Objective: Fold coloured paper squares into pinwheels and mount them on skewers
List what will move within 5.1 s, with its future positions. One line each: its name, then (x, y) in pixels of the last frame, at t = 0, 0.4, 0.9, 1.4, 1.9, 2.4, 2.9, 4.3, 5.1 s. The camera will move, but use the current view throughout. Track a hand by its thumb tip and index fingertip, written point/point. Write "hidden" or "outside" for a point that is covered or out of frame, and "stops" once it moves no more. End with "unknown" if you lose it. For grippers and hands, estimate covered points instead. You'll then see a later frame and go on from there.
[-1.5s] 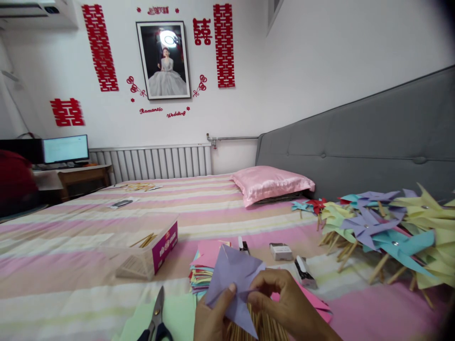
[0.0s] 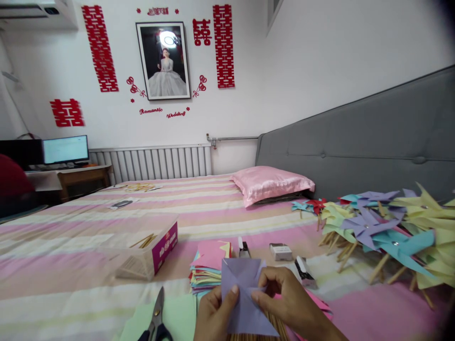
purple paper pinwheel: (243, 295) (245, 297) (245, 298) (245, 298) (245, 298) (246, 297) (246, 298) (228, 283) (232, 282)
left hand: (238, 285)/(246, 298) (240, 286)/(247, 294) (241, 290)/(246, 295) (247, 297)/(248, 294) (248, 299)/(249, 294) (246, 297)/(249, 291) (246, 295)/(247, 289) (236, 283)/(235, 285) (238, 285)/(239, 295)
right hand: (253, 293)/(262, 300) (259, 304)/(267, 311) (257, 301)/(265, 306) (257, 300)/(264, 306) (257, 298)/(252, 285) (254, 286)/(249, 249) (254, 270)/(250, 252) (242, 298)/(242, 309) (239, 284)/(249, 295)

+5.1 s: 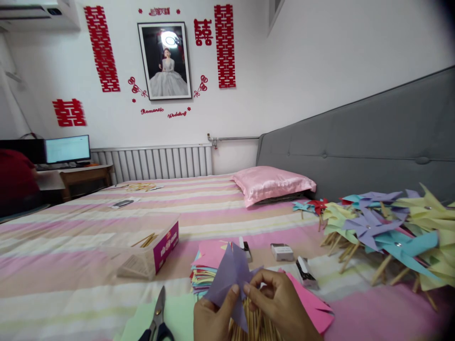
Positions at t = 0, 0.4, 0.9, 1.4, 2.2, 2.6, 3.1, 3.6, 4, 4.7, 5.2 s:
purple paper pinwheel: (233, 281) (231, 281) (239, 286) (244, 293) (249, 304) (249, 308) (247, 304) (244, 301) (226, 288) (228, 289) (227, 284)
left hand: (239, 284)/(240, 295) (238, 284)/(237, 287) (243, 288)/(243, 288) (243, 287)/(249, 290) (255, 306)/(256, 312) (255, 317)/(258, 315) (250, 303)/(249, 306) (245, 295)/(243, 297) (225, 282)/(225, 282) (232, 280)/(231, 280) (234, 280)/(230, 281)
right hand: (241, 284)/(250, 295) (240, 287)/(250, 291) (244, 285)/(250, 263) (252, 292)/(250, 268) (255, 312)/(251, 281) (256, 322)/(249, 291) (251, 308)/(248, 268) (252, 297)/(250, 261) (256, 276)/(255, 266) (244, 318)/(230, 311) (238, 303)/(235, 309)

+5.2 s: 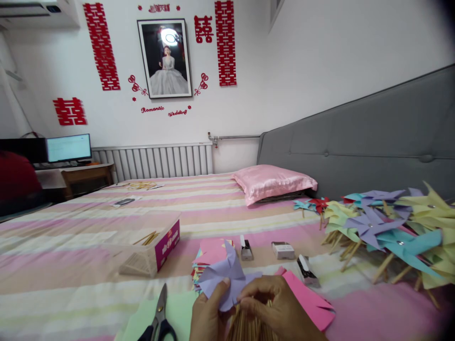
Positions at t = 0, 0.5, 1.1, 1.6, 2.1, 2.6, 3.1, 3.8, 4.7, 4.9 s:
purple paper pinwheel: (228, 281) (228, 280) (235, 279) (235, 280) (241, 286) (251, 305) (251, 307) (247, 300) (228, 286) (231, 286)
left hand: (235, 277)/(232, 279) (235, 282)/(230, 284) (236, 280)/(236, 286) (234, 280)/(233, 284) (244, 286)/(244, 285) (250, 302)/(245, 314) (250, 315)/(244, 319) (251, 294)/(247, 303) (234, 278)/(230, 283) (236, 281)/(229, 288)
right hand: (239, 300)/(236, 306) (239, 288)/(242, 298) (240, 281)/(248, 293) (240, 284)/(250, 274) (246, 282)/(250, 261) (257, 316)/(247, 277) (255, 316)/(247, 268) (253, 273)/(250, 261) (245, 314)/(229, 311) (239, 316)/(232, 314)

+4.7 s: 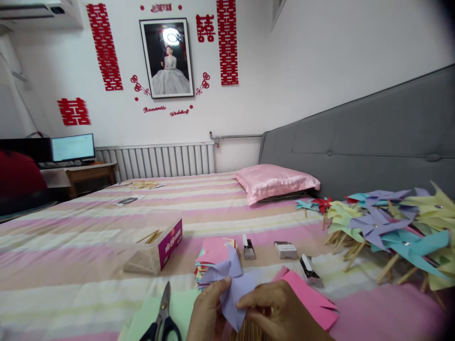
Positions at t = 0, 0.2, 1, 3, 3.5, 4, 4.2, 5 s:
purple paper pinwheel: (232, 284) (234, 284) (238, 279) (191, 333) outside outside outside outside
small open box of pins: (311, 272) (311, 272) (311, 272) (316, 263) (320, 273) (341, 303) (372, 336) outside
left hand: (237, 276)/(234, 282) (239, 280)/(233, 286) (243, 282)/(243, 288) (192, 329)/(190, 337) unknown
right hand: (249, 312)/(233, 309) (243, 314)/(235, 312) (244, 281)/(251, 295) (311, 273)/(300, 266) (316, 284)/(303, 271) (345, 321)/(323, 304) outside/(344, 334) outside/(348, 330)

